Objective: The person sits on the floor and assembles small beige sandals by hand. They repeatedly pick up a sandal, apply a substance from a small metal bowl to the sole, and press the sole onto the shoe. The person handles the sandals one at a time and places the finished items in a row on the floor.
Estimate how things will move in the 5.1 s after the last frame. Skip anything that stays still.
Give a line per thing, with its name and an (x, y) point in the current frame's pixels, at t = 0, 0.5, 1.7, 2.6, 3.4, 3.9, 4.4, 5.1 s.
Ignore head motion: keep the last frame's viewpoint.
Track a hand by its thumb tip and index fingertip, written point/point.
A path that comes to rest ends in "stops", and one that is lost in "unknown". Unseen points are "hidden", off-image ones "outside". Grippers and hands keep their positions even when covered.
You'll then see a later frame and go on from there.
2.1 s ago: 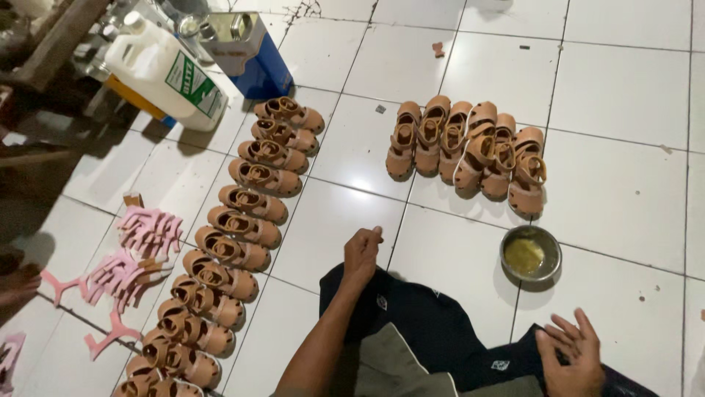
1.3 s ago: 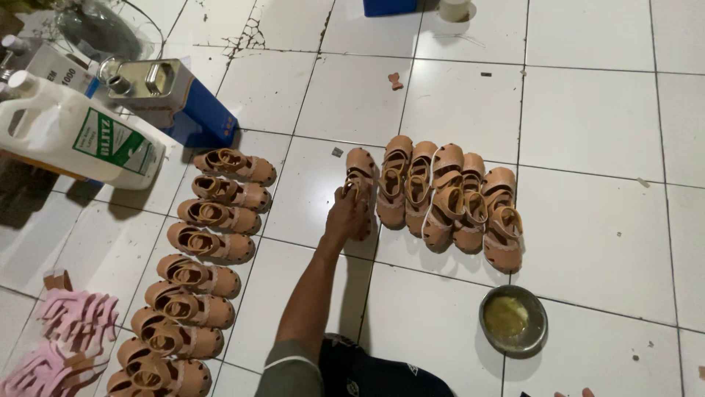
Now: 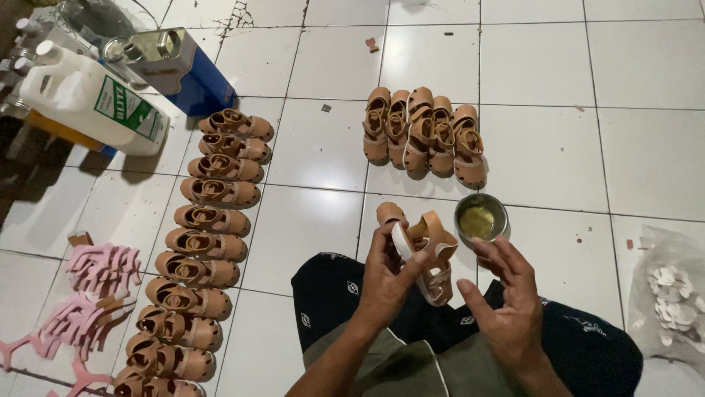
small beige sandal with lace trim: (427, 259) (433, 286) (427, 284) (389, 311) (400, 286) (400, 304) (404, 312) (406, 299)
left hand: (422, 255)/(408, 226) (427, 277)/(419, 243) (401, 253)/(424, 239) (367, 289)/(391, 269) (372, 275)/(397, 247) (377, 288)/(394, 252) (375, 292)/(393, 256) (397, 279)/(395, 248)
right hand: (461, 283)/(498, 236) (463, 284)/(482, 241) (467, 273)/(493, 221) (457, 241)/(473, 220) (430, 282)/(454, 235) (446, 324)/(432, 277) (495, 331)/(421, 300) (440, 359)/(435, 291)

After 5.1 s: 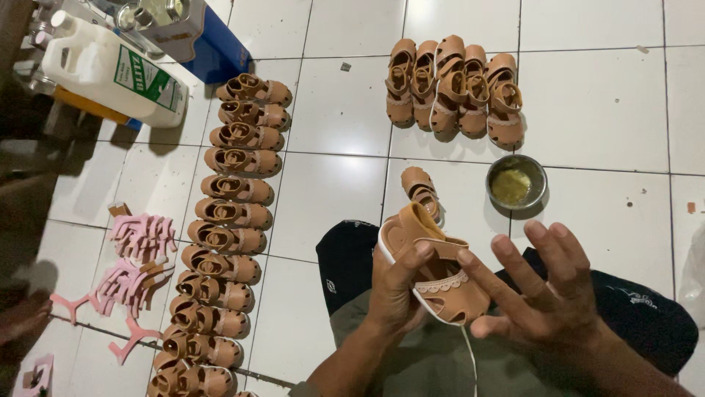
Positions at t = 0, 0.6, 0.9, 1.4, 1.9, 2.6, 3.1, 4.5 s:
small beige sandal with lace trim: (434, 268) (431, 271) (431, 272) (430, 262) (433, 270) (496, 245) (433, 194) (433, 194)
small beige sandal with lace trim: (420, 192) (420, 192) (420, 192) (420, 192) (420, 192) (421, 193) (389, 215) (465, 300)
left hand: (424, 247)/(422, 214) (415, 240)/(433, 222) (408, 244)/(425, 219) (414, 239)/(420, 214) (411, 243)/(428, 219) (443, 231)/(430, 210) (364, 224)/(380, 198) (462, 255)/(461, 266)
right hand: (470, 329)/(465, 259) (485, 320)/(480, 247) (530, 291)/(457, 256) (509, 315)/(460, 262) (528, 290)/(460, 250) (491, 264)/(537, 231) (446, 214)/(477, 168) (480, 290)/(488, 256)

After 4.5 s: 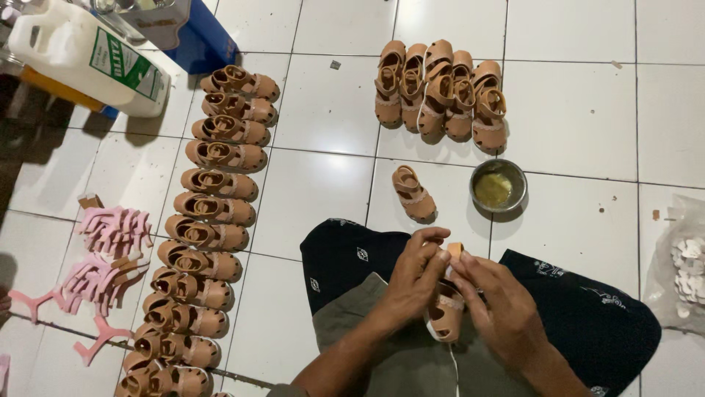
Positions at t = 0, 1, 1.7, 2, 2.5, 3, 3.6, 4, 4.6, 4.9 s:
small beige sandal with lace trim: (446, 298) (463, 279) (466, 279) (465, 280) (457, 298) (460, 296) (417, 274) (417, 291) (417, 250) (421, 261)
left hand: (444, 254)/(442, 265) (457, 239)/(450, 250) (464, 254)/(460, 260) (465, 259)/(459, 266) (454, 284)/(444, 286) (449, 288)/(442, 287) (385, 235)/(411, 242) (393, 254)/(412, 257) (378, 213)/(409, 204) (378, 226)/(410, 211)
right hand: (461, 289)/(470, 255) (497, 293)/(519, 245) (492, 287)/(514, 247) (489, 284)/(510, 248) (478, 312)/(489, 258) (467, 299)/(476, 256) (486, 214)/(506, 188) (470, 205)/(485, 186) (512, 276)/(453, 242) (486, 293)/(444, 244)

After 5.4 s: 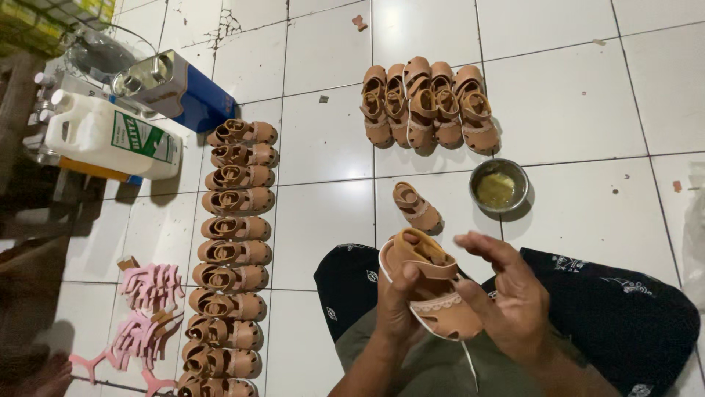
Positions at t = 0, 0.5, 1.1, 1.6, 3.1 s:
small beige sandal with lace trim: (418, 207) (418, 207) (418, 207) (418, 207) (401, 227)
small beige sandal with lace trim: (431, 286) (436, 285) (434, 278) (429, 285) (508, 253)
left hand: (409, 268)/(417, 237) (408, 261)/(420, 235) (414, 254)/(424, 232) (407, 257)/(418, 236) (362, 214)/(371, 206)
right hand: (460, 285)/(475, 233) (522, 283)/(453, 261) (472, 328)/(459, 264) (497, 307)/(468, 258) (504, 285)/(544, 227)

